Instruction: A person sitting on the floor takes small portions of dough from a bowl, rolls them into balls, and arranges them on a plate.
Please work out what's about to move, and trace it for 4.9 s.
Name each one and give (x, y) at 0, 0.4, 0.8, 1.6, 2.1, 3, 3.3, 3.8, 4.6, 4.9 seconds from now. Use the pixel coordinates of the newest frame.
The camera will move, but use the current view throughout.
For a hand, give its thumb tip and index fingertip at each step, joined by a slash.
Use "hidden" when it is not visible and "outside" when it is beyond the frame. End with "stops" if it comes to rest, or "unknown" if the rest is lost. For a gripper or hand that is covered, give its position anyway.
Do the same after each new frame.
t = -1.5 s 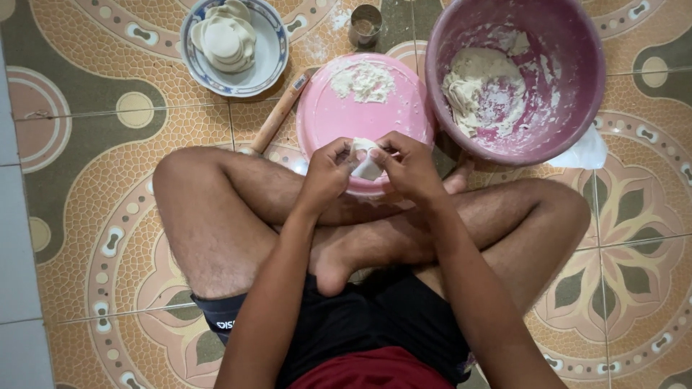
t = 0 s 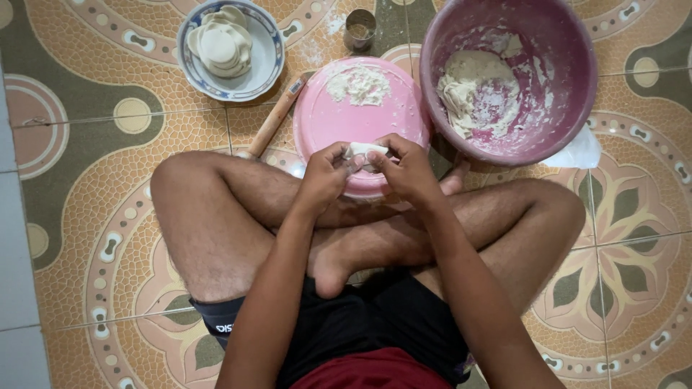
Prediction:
right hand: (371, 155)/(372, 149) (369, 158)/(372, 158) (367, 159)/(367, 150) (364, 163)/(370, 146) (362, 168)/(366, 152) (371, 154)/(370, 140) (372, 151)/(368, 145) (369, 161)/(367, 147) stops

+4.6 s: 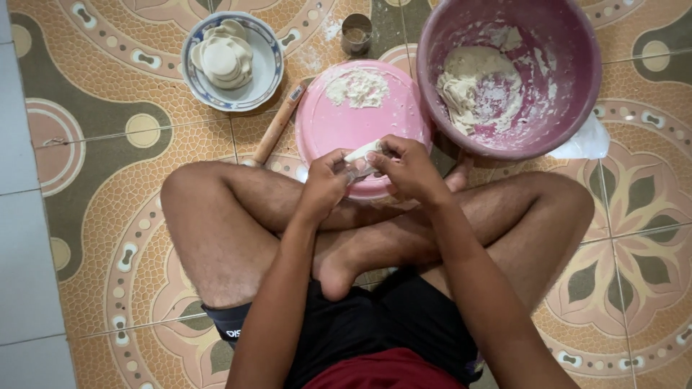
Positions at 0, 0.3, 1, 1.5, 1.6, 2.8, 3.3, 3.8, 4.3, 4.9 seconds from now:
left hand: (361, 168)/(360, 156) (363, 166)/(360, 149) (357, 164)/(360, 150) (353, 158)/(358, 154) (357, 158)/(359, 153) (354, 153)/(358, 148) (353, 152)/(355, 144) (363, 171)/(363, 156) (361, 160)/(359, 148) (357, 159)/(353, 145)
right hand: (373, 159)/(376, 158) (368, 158)/(374, 157) (371, 157)/(370, 152) (368, 159)/(368, 153) (364, 163)/(365, 146) (364, 163)/(367, 156) (370, 158)/(370, 155) (369, 157)/(370, 155) (369, 168)/(374, 162) (367, 163)/(373, 161)

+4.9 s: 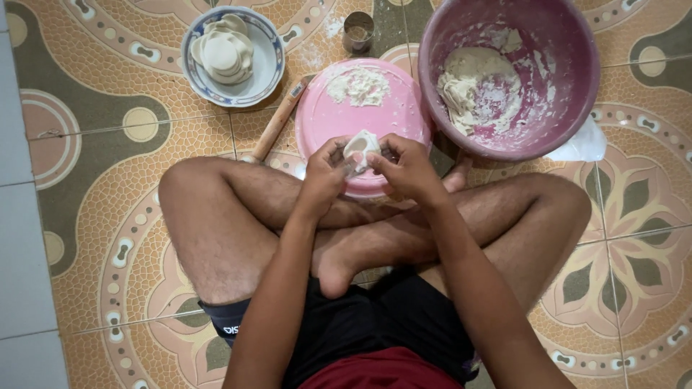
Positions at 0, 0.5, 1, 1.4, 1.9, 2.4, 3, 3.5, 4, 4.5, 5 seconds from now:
left hand: (360, 157)/(356, 143) (359, 155)/(360, 147) (363, 162)/(363, 151) (365, 165)/(365, 149) (361, 160)/(362, 148) (356, 159)/(357, 150) (358, 158)/(358, 153) (370, 169)/(366, 157) (370, 167)/(370, 157) (363, 160)/(367, 156) (369, 167)/(368, 162)
right hand: (369, 162)/(375, 160) (375, 158)/(383, 168) (373, 158)/(376, 155) (380, 146)/(373, 141) (375, 160)/(375, 152) (370, 163)/(370, 161) (370, 153)/(370, 152) (369, 152)/(370, 152) (373, 150)/(371, 153) (373, 155)/(370, 158) (371, 153)/(370, 150)

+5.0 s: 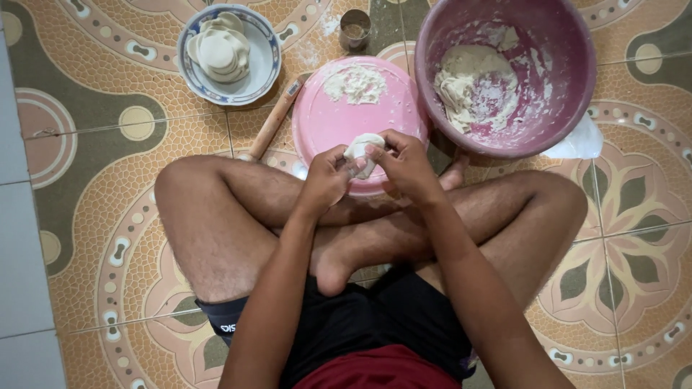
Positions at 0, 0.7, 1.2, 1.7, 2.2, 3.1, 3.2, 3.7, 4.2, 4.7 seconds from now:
left hand: (366, 166)/(364, 161) (358, 151)/(363, 155) (357, 152)/(356, 141) (356, 150)/(353, 138) (360, 159)/(355, 148) (356, 155)/(353, 160) (360, 155)/(358, 159) (361, 160)/(361, 154) stops
right hand: (368, 153)/(367, 149) (368, 154)/(367, 145) (366, 157)/(366, 153) (366, 152)/(365, 151) (372, 139)/(368, 141) (365, 154)/(366, 154) (367, 151)/(366, 150) stops

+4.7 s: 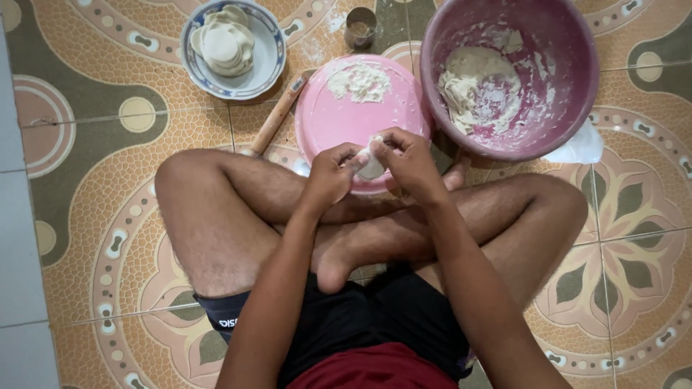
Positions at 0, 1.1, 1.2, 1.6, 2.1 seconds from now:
small white piece of dough: (371, 160) (358, 165) (361, 159) (360, 153) (365, 147)
left hand: (364, 159)/(368, 154) (353, 147)/(356, 150) (354, 154)/(357, 150) (358, 155)/(354, 145) (357, 150)/(359, 140)
right hand: (371, 147)/(372, 144) (368, 155)/(366, 147) (369, 158)/(365, 142) (369, 151)/(369, 152) (369, 163)/(369, 155)

